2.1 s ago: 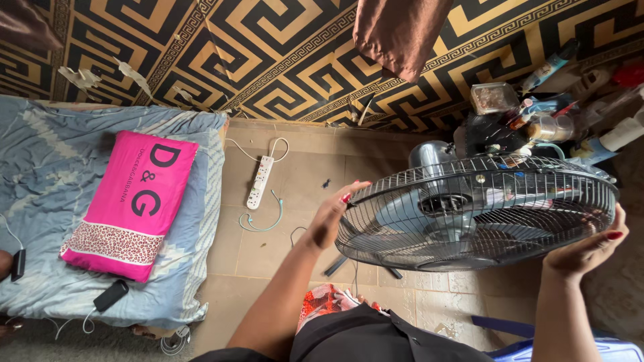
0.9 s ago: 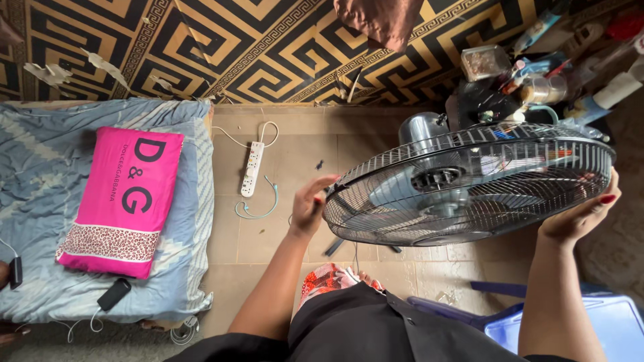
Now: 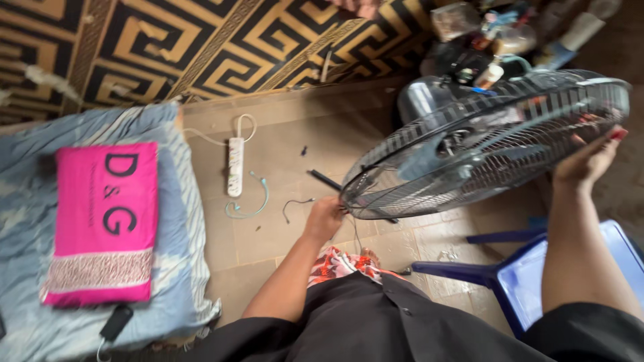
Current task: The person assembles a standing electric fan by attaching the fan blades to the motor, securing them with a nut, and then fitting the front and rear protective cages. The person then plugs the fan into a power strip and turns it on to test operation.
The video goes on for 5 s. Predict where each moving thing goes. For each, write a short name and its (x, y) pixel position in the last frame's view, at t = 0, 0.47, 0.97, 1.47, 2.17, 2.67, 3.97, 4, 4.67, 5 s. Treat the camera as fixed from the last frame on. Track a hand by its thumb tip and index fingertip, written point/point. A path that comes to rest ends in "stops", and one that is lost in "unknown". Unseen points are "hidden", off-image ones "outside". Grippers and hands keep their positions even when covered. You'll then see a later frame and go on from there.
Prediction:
black standing electric fan: (475, 149) (461, 151) (462, 148) (466, 149) (457, 157) (410, 157) (432, 138) (430, 139) (440, 140) (438, 142)
left hand: (340, 211)/(350, 205) (335, 210)/(340, 205) (347, 211)/(347, 202) (340, 206)/(344, 173) (339, 204)/(349, 177) (327, 200)/(334, 182) (493, 86)/(483, 53) (492, 90)/(481, 58) (480, 78)/(484, 63) (479, 80)/(484, 63)
right hand: (621, 132)/(603, 113) (608, 135)/(586, 116) (621, 136)/(586, 112) (612, 140)/(604, 112) (601, 150)/(586, 129) (525, 176)/(509, 169) (472, 169)/(470, 163) (472, 168)/(471, 162) (493, 159)/(485, 152) (500, 161)/(479, 152)

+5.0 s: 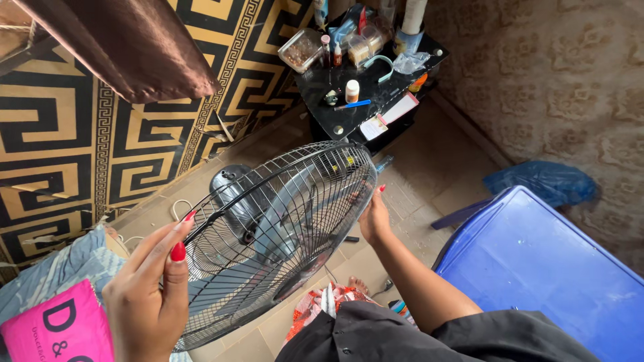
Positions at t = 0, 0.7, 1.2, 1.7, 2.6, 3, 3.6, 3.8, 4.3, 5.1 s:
black standing electric fan: (267, 239) (267, 237) (268, 247) (246, 264) (277, 200) (276, 202) (266, 212) (268, 210) (275, 204) (274, 204)
left hand: (183, 246)/(184, 223) (182, 239)/(186, 216) (151, 278)/(144, 265) (167, 350)/(106, 325) (218, 325)/(194, 290) (217, 327)/(192, 292) (213, 328)/(189, 294) (213, 328)/(190, 294) (215, 328)/(193, 293) (214, 329)/(190, 298)
right hand: (379, 188)/(359, 186) (372, 184)/(359, 183) (377, 200)/(354, 196) (361, 246)/(340, 242) (329, 249)/(305, 244) (341, 246)/(320, 249) (385, 207)/(364, 197) (372, 223)/(356, 209) (322, 263)/(311, 254) (340, 250)/(311, 249)

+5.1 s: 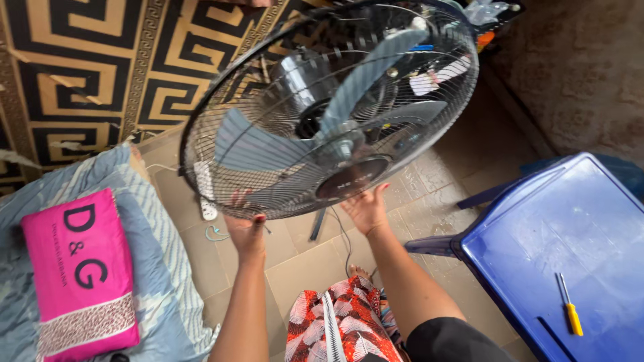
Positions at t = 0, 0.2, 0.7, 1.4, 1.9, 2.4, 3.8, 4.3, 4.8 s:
black standing electric fan: (332, 115) (341, 113) (351, 118) (346, 119) (341, 121) (335, 126) (336, 119) (335, 113) (347, 136)
left hand: (258, 221)/(231, 192) (240, 225)/(237, 197) (239, 222)/(245, 211) (262, 222)/(258, 213) (259, 220)/(259, 213) (237, 204)/(175, 184) (263, 194)/(175, 176) (257, 199)/(161, 185) (235, 290)/(222, 283)
right hand: (387, 183)/(354, 179) (408, 169)/(373, 164) (458, 120)/(428, 115) (440, 116)/(423, 116) (441, 118)/(423, 119) (467, 73)/(461, 55) (437, 92)/(450, 39) (446, 105)/(481, 48) (441, 305)/(444, 293)

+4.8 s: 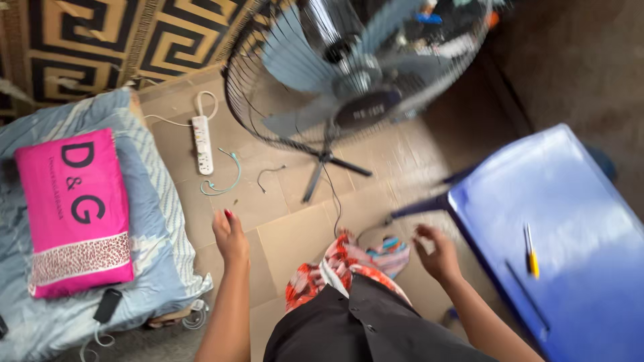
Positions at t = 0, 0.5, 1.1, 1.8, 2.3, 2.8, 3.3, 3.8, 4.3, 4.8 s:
black fan plug with cord: (387, 221) (387, 221) (387, 221) (387, 221) (378, 258) (375, 261) (385, 275) (379, 291) (292, 275) (205, 237)
left hand: (232, 214)/(219, 210) (241, 296)/(236, 300) (327, 285)/(321, 282) (328, 248)/(325, 241) (339, 254)/(336, 248) (355, 263)/(357, 249) (391, 287)/(393, 276) (380, 311)/(379, 296) (270, 289)/(277, 285) (180, 243)/(187, 240)
right hand: (421, 239)/(424, 229) outside (413, 341)/(415, 337) (379, 267)/(382, 259) (380, 259)/(379, 254) (373, 266)/(374, 260) (405, 279)/(401, 277) (386, 317)/(386, 304) (276, 297)/(281, 283) (172, 251)/(180, 234)

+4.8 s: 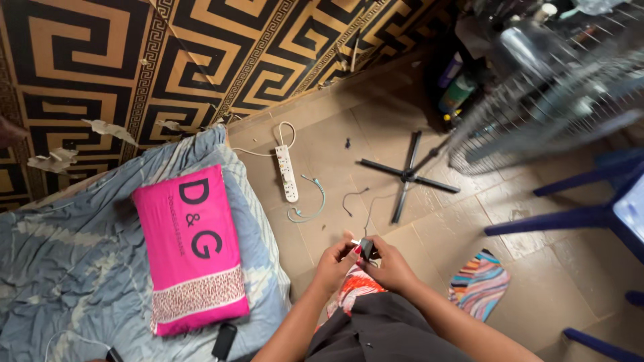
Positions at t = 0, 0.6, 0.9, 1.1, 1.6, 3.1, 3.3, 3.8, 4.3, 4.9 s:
black standing electric fan: (548, 96) (548, 96) (548, 96) (548, 96) (548, 96) (548, 96) (548, 96) (548, 96) (539, 168) (479, 106)
black fan plug with cord: (365, 247) (320, 173) (315, 162) (304, 155) (300, 162) (294, 176) stops
left hand: (357, 253)/(359, 250) (301, 184)/(313, 189) (282, 182)/(295, 182) (276, 179)/(289, 178) (270, 180)/(283, 180) (289, 178)/(301, 182) (302, 176)/(314, 181) (327, 169)/(335, 176) (326, 174)/(332, 181) (304, 173)/(313, 179)
right hand: (359, 259)/(362, 243) (319, 186)/(322, 171) (315, 170)/(317, 160) (305, 160)/(305, 152) (301, 165)/(299, 158) (333, 192)/(334, 194) (364, 211)/(365, 214) (447, 191)/(465, 192) (478, 161)/(502, 173) (447, 109)/(474, 115)

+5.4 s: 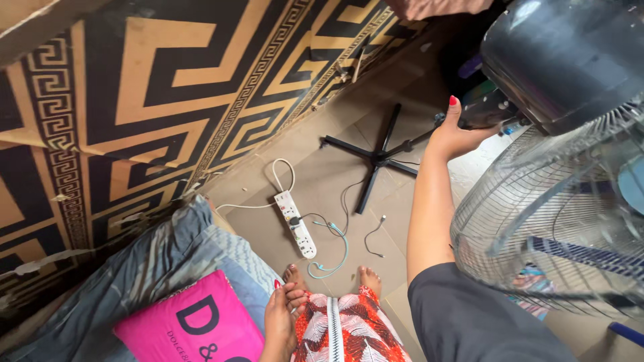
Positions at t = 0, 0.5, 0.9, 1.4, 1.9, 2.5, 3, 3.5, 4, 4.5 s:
black standing electric fan: (558, 156) (556, 162) (587, 132) (587, 132) (587, 132) (513, 81) (497, 88) (472, 83) stops
left hand: (279, 288)/(293, 286) (269, 297)/(283, 296) (288, 287)/(303, 286) (373, 264)/(386, 264) (418, 248)/(401, 232) (473, 191)/(363, 157) (491, 199)/(383, 156) (430, 282)/(398, 254) (597, 330)/(596, 331) outside
right hand: (454, 100)/(499, 115) (447, 125)/(490, 122) (398, 198)/(416, 185) (483, 317)/(478, 299) (574, 252)/(564, 233) outside outside outside outside outside

